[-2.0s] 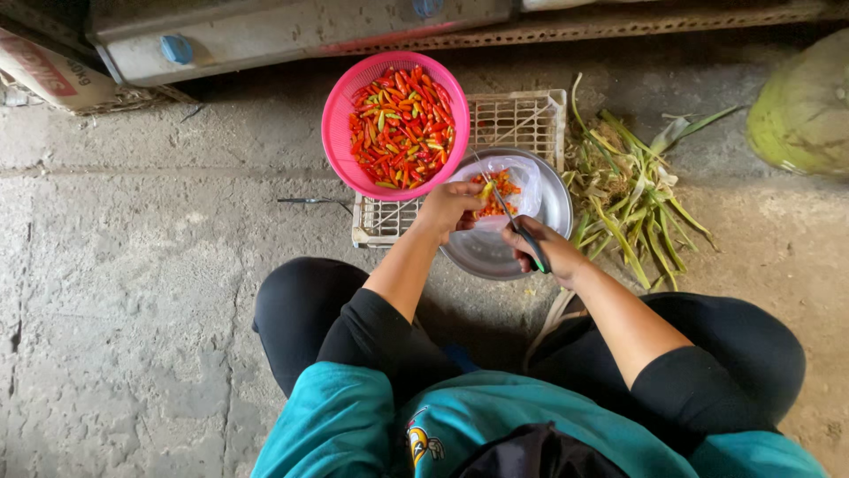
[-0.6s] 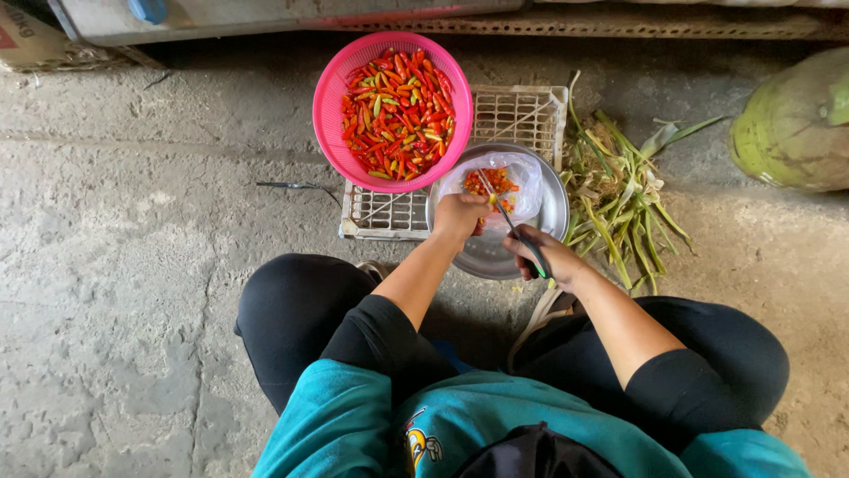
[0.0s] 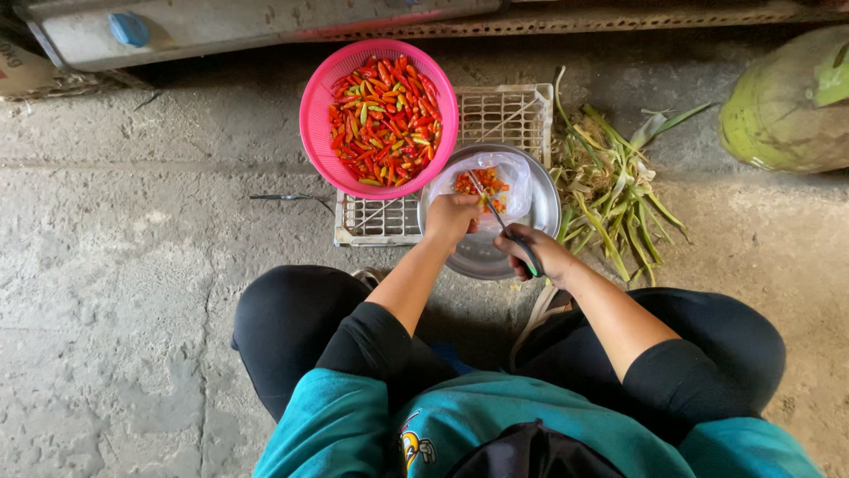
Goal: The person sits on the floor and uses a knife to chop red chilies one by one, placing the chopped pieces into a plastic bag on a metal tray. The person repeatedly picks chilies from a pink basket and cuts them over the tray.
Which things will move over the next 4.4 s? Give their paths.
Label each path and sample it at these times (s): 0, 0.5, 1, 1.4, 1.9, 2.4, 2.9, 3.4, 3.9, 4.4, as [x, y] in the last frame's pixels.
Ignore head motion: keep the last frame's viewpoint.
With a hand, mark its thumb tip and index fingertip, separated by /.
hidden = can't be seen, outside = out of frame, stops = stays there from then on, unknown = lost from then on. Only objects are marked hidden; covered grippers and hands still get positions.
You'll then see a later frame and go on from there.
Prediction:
black and green scissors: [505, 228] [504, 228] [506, 230] [503, 231] [504, 230] [506, 231] [509, 233] [516, 241] [516, 247] [518, 250]
handful of chilies: [480, 206] [479, 207] [480, 206] [478, 205] [478, 205] [478, 205] [471, 182] hidden hidden hidden
left hand: [480, 209]/[478, 200] [479, 208]/[478, 202] [481, 208]/[479, 207] [476, 202]/[474, 203] [475, 200]/[472, 199] [476, 199]/[474, 196] [477, 186]/[468, 189] [378, 166]/[380, 156] [410, 160]/[399, 162] [407, 168]/[395, 162]
right hand: [497, 240]/[499, 245] [499, 239]/[501, 245] [499, 242]/[500, 246] [498, 244]/[499, 250] [499, 242]/[501, 249] [500, 241]/[504, 249] [499, 244]/[506, 252] [503, 252]/[508, 256] [500, 258]/[511, 265] [501, 262]/[512, 269]

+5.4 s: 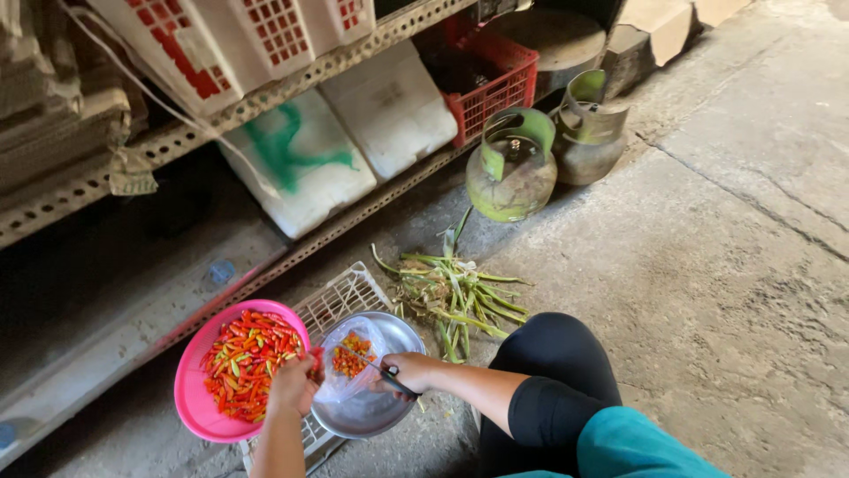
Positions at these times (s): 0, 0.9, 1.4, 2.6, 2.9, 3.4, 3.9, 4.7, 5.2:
black and green scissors: [381, 370] [406, 386] [371, 378] stops
handful of chilies: [316, 361] [342, 366] [337, 369] [332, 375] stops
left hand: [311, 355]/[313, 353] [342, 366]/[335, 350] [340, 371]/[337, 368] [339, 374]/[334, 373] stops
right hand: [370, 387]/[382, 382] [388, 401]/[391, 399] [368, 391]/[381, 394] [368, 395]/[378, 397] [365, 391]/[375, 396] [368, 396]/[378, 398] stops

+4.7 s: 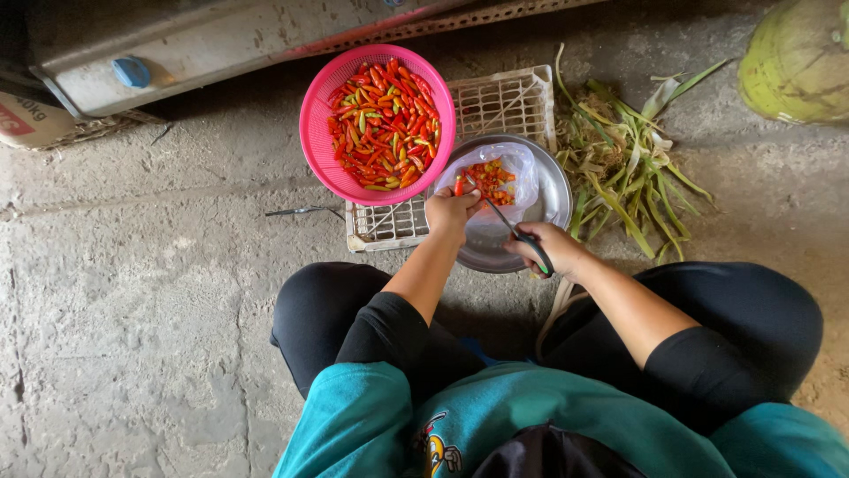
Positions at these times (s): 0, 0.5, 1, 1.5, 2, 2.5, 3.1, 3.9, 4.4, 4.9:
handful of chilies: [464, 187] [466, 190] [463, 190] [463, 187] [465, 186] [476, 204] stops
left hand: [476, 192]/[471, 189] [479, 195]/[472, 191] [474, 191]/[470, 187] [477, 193]/[471, 189] [473, 192]/[470, 185] [477, 210]/[477, 192] [479, 206]/[477, 195] stops

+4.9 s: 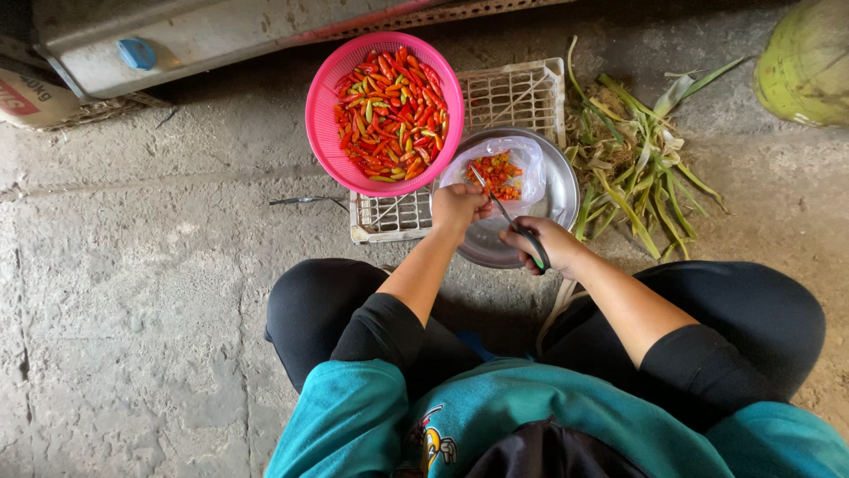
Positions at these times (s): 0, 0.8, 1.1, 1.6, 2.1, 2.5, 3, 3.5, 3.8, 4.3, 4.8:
handful of chilies: hidden hidden hidden hidden hidden [378, 134] [426, 150] [459, 177] [461, 180] [448, 173] [456, 178]
left hand: [484, 196]/[483, 191] [486, 189]/[480, 189] [486, 181]/[479, 188] [366, 119]/[353, 90] [397, 125]/[390, 111] [366, 117]/[371, 115] [415, 139]/[410, 136] [459, 179]/[456, 172] [464, 186]/[460, 170] [453, 178]/[447, 173] [464, 182]/[457, 175]

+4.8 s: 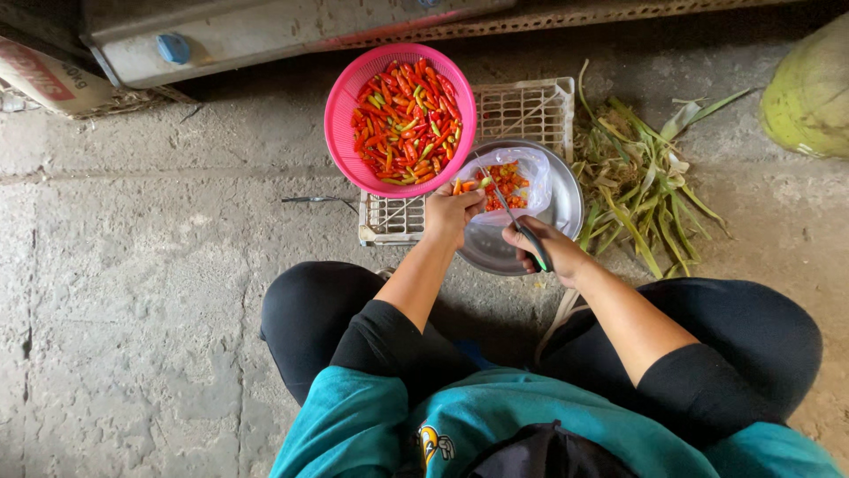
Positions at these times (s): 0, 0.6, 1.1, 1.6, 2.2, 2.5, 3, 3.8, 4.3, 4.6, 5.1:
left hand: [479, 192]/[473, 185] [483, 196]/[480, 190] [490, 198]/[486, 192] [488, 195]/[483, 190] [488, 192]/[479, 186] [491, 195]/[487, 190] [486, 193]/[483, 189] [484, 194]/[492, 191] [493, 195]/[494, 197] stops

